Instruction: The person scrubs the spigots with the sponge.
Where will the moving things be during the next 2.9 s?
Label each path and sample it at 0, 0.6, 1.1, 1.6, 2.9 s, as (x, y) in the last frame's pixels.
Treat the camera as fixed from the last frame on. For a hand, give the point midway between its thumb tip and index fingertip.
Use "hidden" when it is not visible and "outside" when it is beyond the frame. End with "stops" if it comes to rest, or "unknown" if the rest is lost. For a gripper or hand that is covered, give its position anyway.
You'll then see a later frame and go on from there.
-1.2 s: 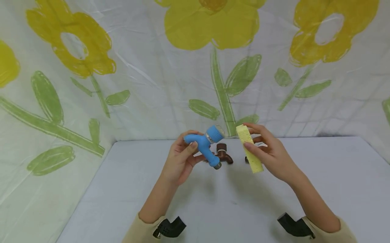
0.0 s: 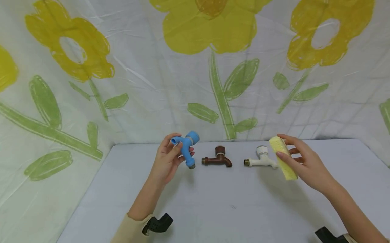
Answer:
blue plastic spigot: (186, 145) (184, 150) (181, 151) (183, 155) hidden
yellow sponge: (283, 158) (294, 160) (296, 160) (299, 162) hidden
left hand: (179, 139) (184, 147) (184, 154) (184, 155) unknown
right hand: (276, 144) (287, 146) (288, 147) (291, 150) unknown

